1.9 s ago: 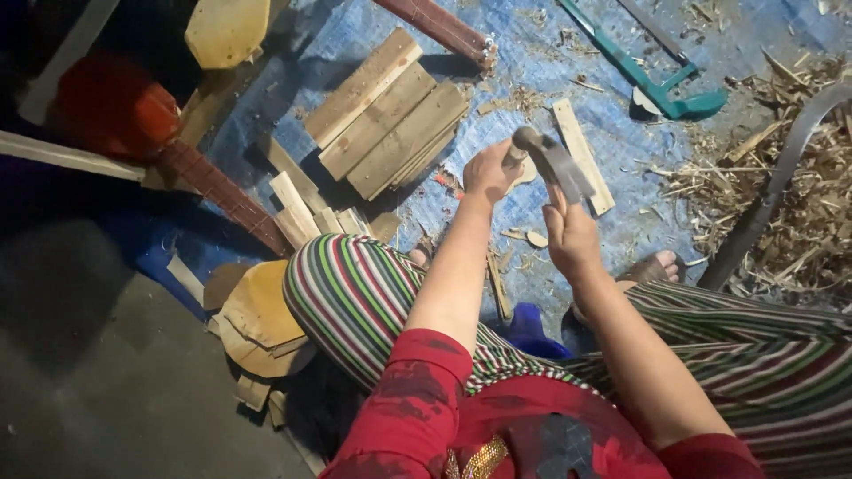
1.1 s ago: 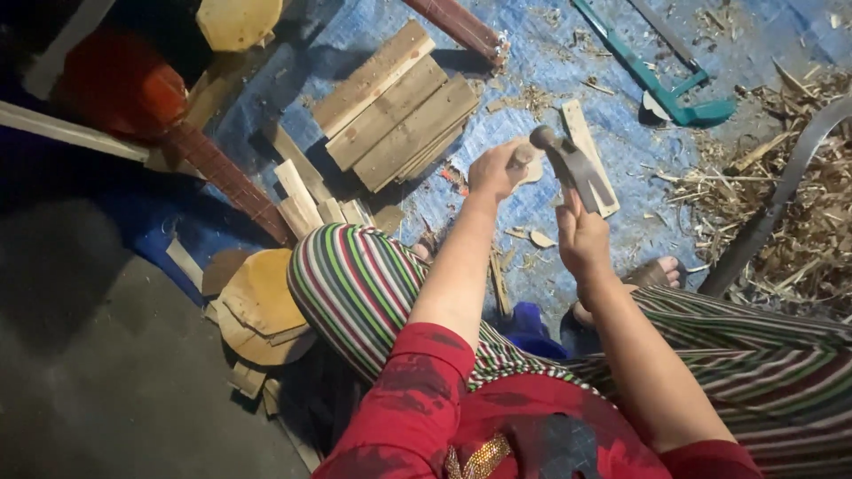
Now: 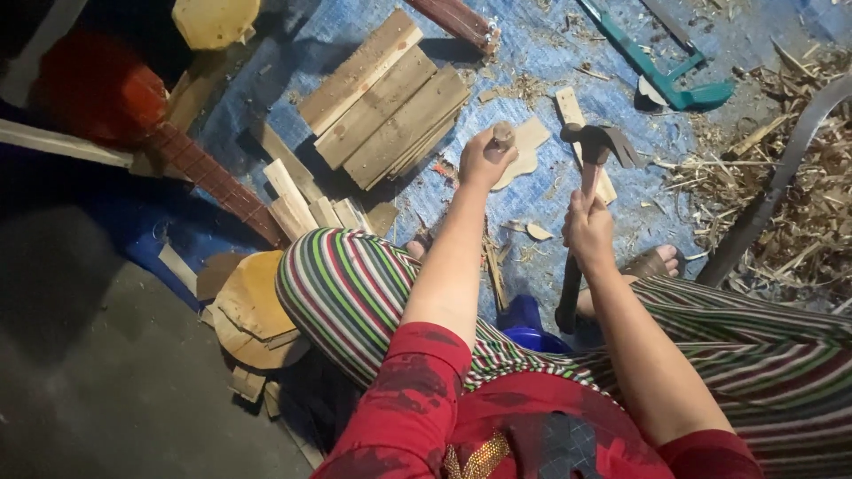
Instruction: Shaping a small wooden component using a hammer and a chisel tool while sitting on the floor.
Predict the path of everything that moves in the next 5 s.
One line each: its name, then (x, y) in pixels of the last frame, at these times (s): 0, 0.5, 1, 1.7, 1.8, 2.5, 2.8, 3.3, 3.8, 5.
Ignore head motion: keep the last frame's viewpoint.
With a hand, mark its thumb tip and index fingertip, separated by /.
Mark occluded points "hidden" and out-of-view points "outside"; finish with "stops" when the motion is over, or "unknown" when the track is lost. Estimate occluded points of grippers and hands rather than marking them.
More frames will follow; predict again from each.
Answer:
claw hammer: (590, 177) (594, 173) (561, 184) (550, 177) (549, 179) (580, 184) stops
wooden-handled chisel: (499, 142) (505, 156) (514, 153) (503, 140) (503, 144) (522, 181) (517, 187) (467, 147) (480, 139) (479, 125)
left hand: (516, 151)/(505, 132) (529, 160)/(512, 143) (525, 157)/(517, 150) (521, 156)/(504, 131) (520, 159)/(505, 132) (534, 188)/(533, 170) (529, 193)/(527, 189) (484, 142)/(470, 142) (486, 139)/(473, 127) (491, 129)/(482, 112)
right hand: (579, 189)/(570, 208) (576, 195)/(573, 201) (555, 214)/(556, 208) (542, 198)/(554, 204) (544, 201)/(555, 208) (574, 198)/(567, 216) (577, 196)/(568, 214) (570, 197)/(566, 213) stops

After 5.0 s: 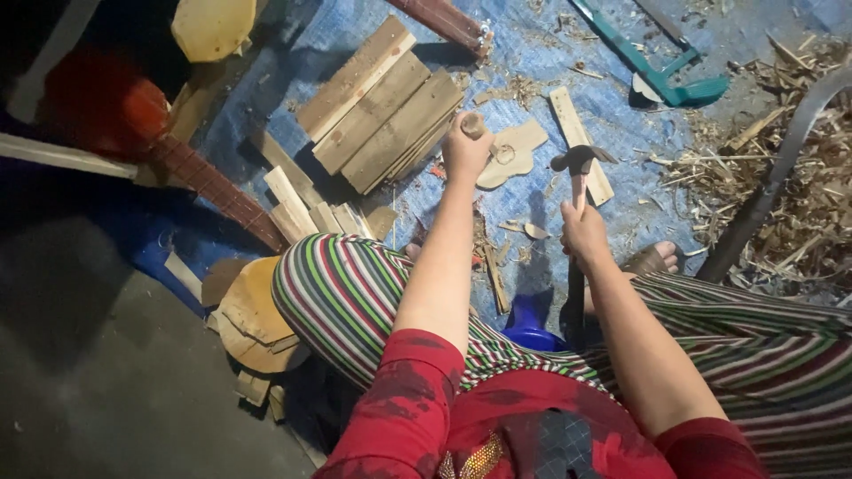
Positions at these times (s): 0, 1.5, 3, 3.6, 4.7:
claw hammer: (579, 188) (542, 169) (538, 161) (573, 180) (577, 199)
wooden-handled chisel: (475, 132) (502, 146) (504, 141) (473, 133) (480, 131)
left hand: (488, 135)/(478, 119) (518, 145)/(509, 127) (520, 147)/(511, 127) (478, 128)/(459, 115) (488, 128)/(470, 116)
right hand: (567, 201)/(565, 218) (536, 188)/(546, 190) (529, 191)/(543, 194) (561, 197)/(559, 214) (560, 212)/(561, 225)

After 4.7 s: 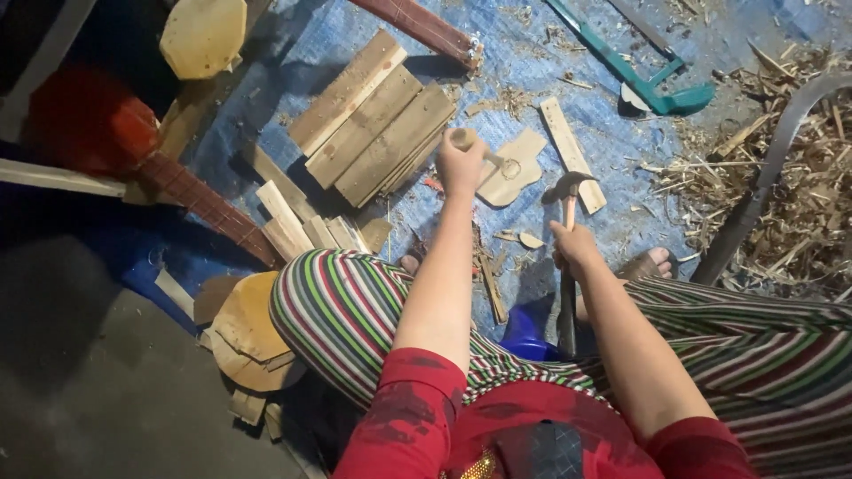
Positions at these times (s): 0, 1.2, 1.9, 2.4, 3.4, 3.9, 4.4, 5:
claw hammer: (570, 210) (570, 208) (562, 196) (562, 196) (533, 181) (546, 161) (569, 165) (566, 183)
wooden-handled chisel: (474, 146) (498, 144) (511, 168) (479, 162) (447, 149) (434, 167) (448, 157) (475, 168)
small shaped wooden piece with carved circle: (513, 168) (513, 168) (513, 168) (513, 168) (490, 162) (491, 181) (510, 193) (510, 193)
left hand: (481, 143)/(463, 131) (512, 152)/(500, 135) (526, 180)/(517, 162) (498, 170)/(483, 158) (461, 159)/(454, 164) (448, 170)/(439, 178) (466, 153)/(452, 159) (488, 176)/(472, 161)
right hand: (554, 223)/(555, 236) (555, 224)/(556, 236) (550, 218)/(555, 228) (549, 213)/(553, 222) (528, 195)/(530, 208) (543, 174)/(548, 187) (563, 183)/(562, 195) (556, 204)/(552, 210)

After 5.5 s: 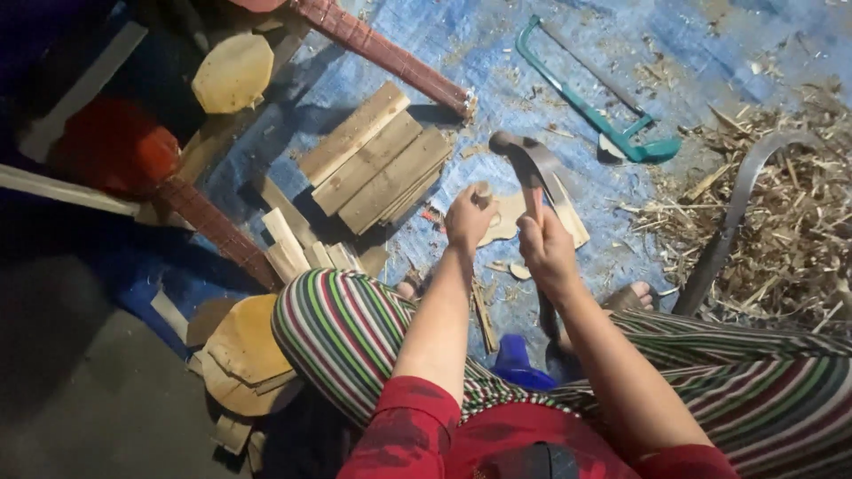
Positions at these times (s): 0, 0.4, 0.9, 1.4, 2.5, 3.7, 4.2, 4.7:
claw hammer: (534, 190) (531, 203) (528, 216) (550, 243) (546, 254) (524, 213) (525, 211) (530, 208)
wooden-handled chisel: (482, 198) (487, 195) (494, 201) (469, 196) (487, 191) (496, 199) (496, 195) (502, 189)
left hand: (495, 204)/(486, 193) (500, 203)/(489, 189) (506, 206)/(496, 194) (485, 198)/(470, 189) (494, 199)/(492, 179) (504, 205)/(502, 183) stops
right hand: (529, 219)/(521, 228) (525, 230)/(526, 226) (519, 240)/(520, 240) (536, 256)/(539, 266) (536, 269)/(536, 273) (524, 236)/(526, 243) (519, 235)/(524, 245) (525, 236)/(527, 229)

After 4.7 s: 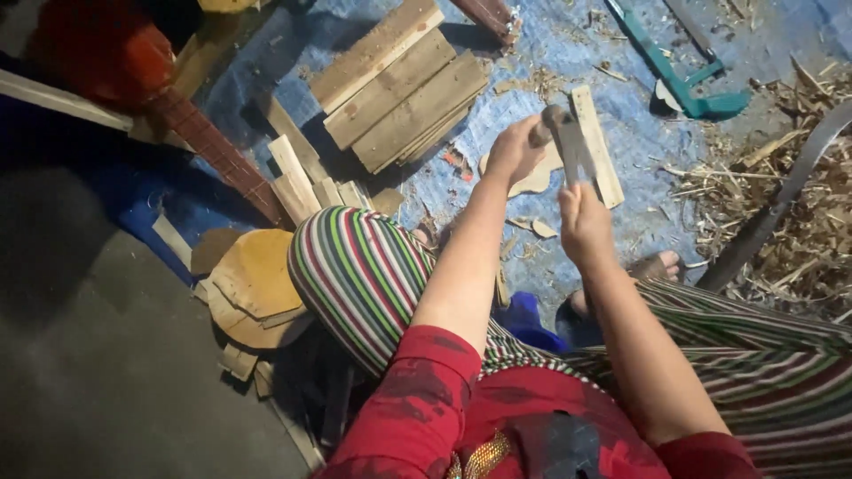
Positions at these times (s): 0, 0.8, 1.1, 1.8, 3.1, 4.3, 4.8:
claw hammer: (572, 160) (585, 172) (554, 203) (560, 206) (553, 200) (673, 198) (640, 157)
wooden-handled chisel: (539, 136) (535, 141) (533, 134) (515, 111) (526, 140) (531, 150) (528, 141)
left hand: (540, 153)/(543, 126) (551, 152)/(540, 134) (546, 147)/(539, 124) (524, 106)/(519, 100) (533, 156)/(541, 133) (539, 165)/(541, 138) (538, 159)/(532, 129)
right hand: (564, 191)/(565, 183) (582, 190)/(571, 204) (555, 212)/(549, 232) (560, 220)/(559, 239) (554, 209)/(546, 229) (620, 236)/(591, 241) (628, 196)/(589, 207)

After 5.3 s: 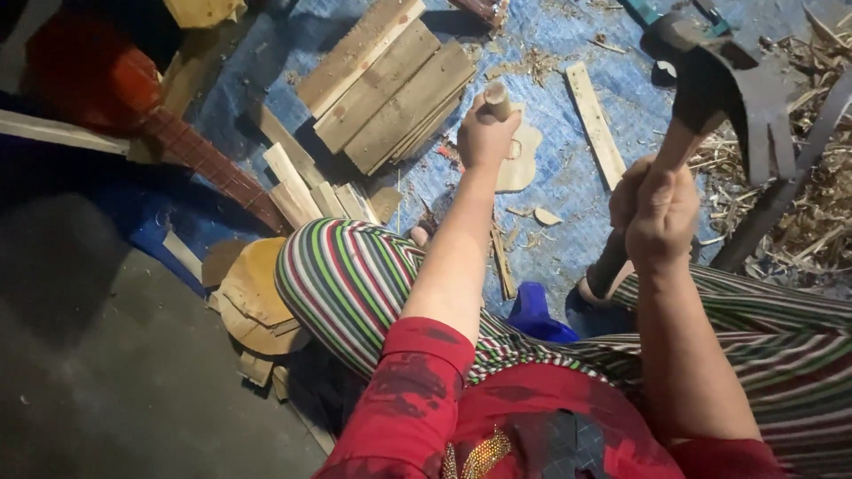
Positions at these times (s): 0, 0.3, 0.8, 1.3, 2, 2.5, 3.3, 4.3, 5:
claw hammer: (686, 133) (680, 127) (604, 152) (588, 142) (607, 136) (557, 186) (619, 176) (593, 173) (634, 126)
wooden-handled chisel: (498, 105) (504, 115) (515, 126) (521, 120) (490, 107) (476, 106) (518, 118) (506, 127) (524, 141)
small shaped wooden piece with carved circle: (516, 153) (519, 159) (519, 159) (519, 159) (519, 159) (511, 145) (557, 152) (547, 148) (547, 148)
left hand: (517, 114)/(495, 104) (524, 126)/(503, 114) (531, 130)/(514, 121) (536, 131)/(520, 116) (503, 119)/(491, 104) (490, 115)/(477, 101) (536, 124)/(524, 116) (519, 137)/(510, 119) (539, 147)/(524, 128)
right hand: (663, 173)/(634, 182) (662, 169)/(626, 177) (585, 196)/(575, 192) (571, 196)/(576, 169) (603, 158)/(585, 178) (552, 204)/(550, 217) (598, 188)/(600, 200) (580, 188)/(571, 201) (609, 179)/(583, 178)

